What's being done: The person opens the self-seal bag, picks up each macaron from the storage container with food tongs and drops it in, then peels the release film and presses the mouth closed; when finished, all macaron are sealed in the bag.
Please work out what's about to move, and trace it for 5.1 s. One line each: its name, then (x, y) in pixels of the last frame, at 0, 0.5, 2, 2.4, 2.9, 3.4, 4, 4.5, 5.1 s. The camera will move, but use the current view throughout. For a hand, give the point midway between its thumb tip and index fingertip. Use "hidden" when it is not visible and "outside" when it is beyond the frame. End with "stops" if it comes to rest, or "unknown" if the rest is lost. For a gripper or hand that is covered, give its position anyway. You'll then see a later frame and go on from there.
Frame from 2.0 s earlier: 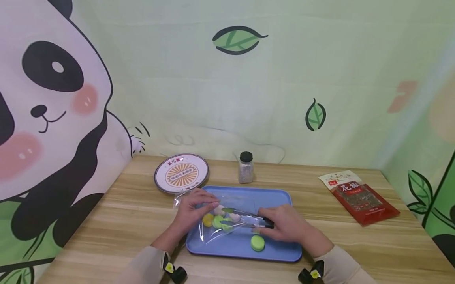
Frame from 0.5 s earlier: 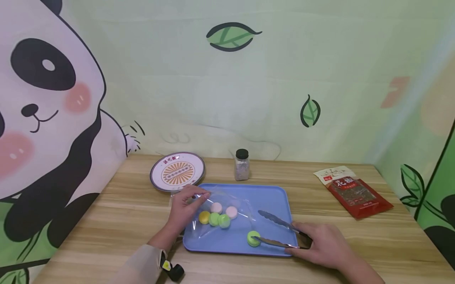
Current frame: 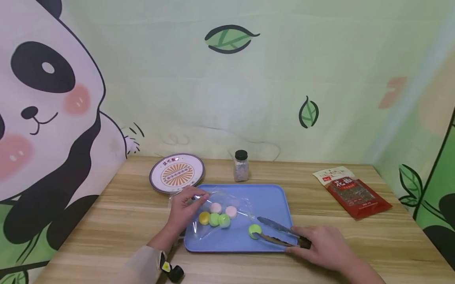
metal food tongs with black handle: (286, 236) (287, 233) (290, 223) (286, 223) (271, 216) (252, 219) (244, 225) (240, 227) (251, 221)
green macaron: (255, 231) (255, 226) (267, 209) (261, 209) (244, 208) (223, 214) (216, 221) (212, 224) (213, 232)
left hand: (207, 191) (207, 192) (210, 196) (210, 196) (210, 197) (210, 197) (211, 200) stops
right hand: (281, 233) (281, 230) (285, 221) (281, 222) (266, 214) (248, 215) (243, 220) (239, 223) (246, 217)

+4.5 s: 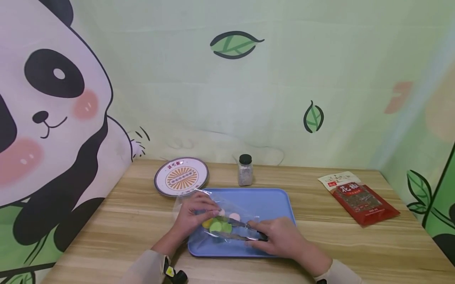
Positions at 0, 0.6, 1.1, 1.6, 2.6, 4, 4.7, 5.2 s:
metal food tongs with black handle: (244, 231) (255, 226) (313, 207) (324, 214) (332, 233) stops
clear self-seal bag with macarons: (218, 218) (218, 219) (220, 223) (221, 224) (226, 220) (245, 193) (249, 191) (249, 191)
green macaron: (216, 228) (217, 236) (217, 236) (217, 238) (223, 235) hidden hidden hidden
left hand: (216, 206) (215, 205) (219, 202) (240, 190) (234, 191) (213, 159) (221, 166) (227, 164)
right hand: (243, 227) (250, 221) (302, 212) (314, 207) (283, 214) (272, 158) (271, 162) (263, 152)

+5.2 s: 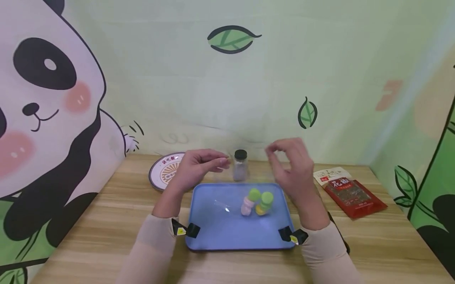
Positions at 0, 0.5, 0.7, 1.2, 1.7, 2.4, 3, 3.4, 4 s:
clear self-seal bag with macarons: (245, 186) (245, 193) (245, 194) (246, 194) (247, 195) (247, 194) (243, 192) (233, 192) (186, 183)
thin release film strip: hidden hidden hidden hidden hidden hidden (243, 162) (257, 147) (269, 194)
left hand: (223, 159) (229, 166) (230, 168) (231, 174) (231, 176) (231, 176) (225, 172) (213, 161) (167, 148)
right hand: (259, 148) (223, 160) (225, 162) (228, 169) (229, 170) (234, 164) (246, 154) (274, 143) (267, 176)

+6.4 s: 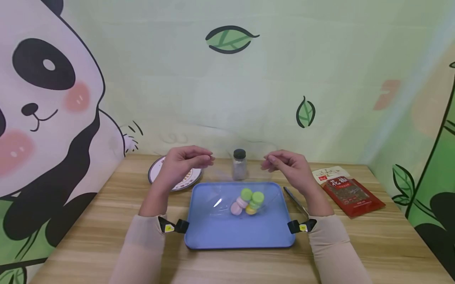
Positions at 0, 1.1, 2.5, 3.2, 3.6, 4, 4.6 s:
clear self-seal bag with macarons: (238, 186) (238, 188) (238, 191) (240, 194) (240, 193) (239, 198) (240, 198)
left hand: (209, 156) (205, 158) (215, 166) (224, 174) (215, 169) stops
right hand: (263, 158) (263, 161) (259, 165) (250, 174) (259, 169) stops

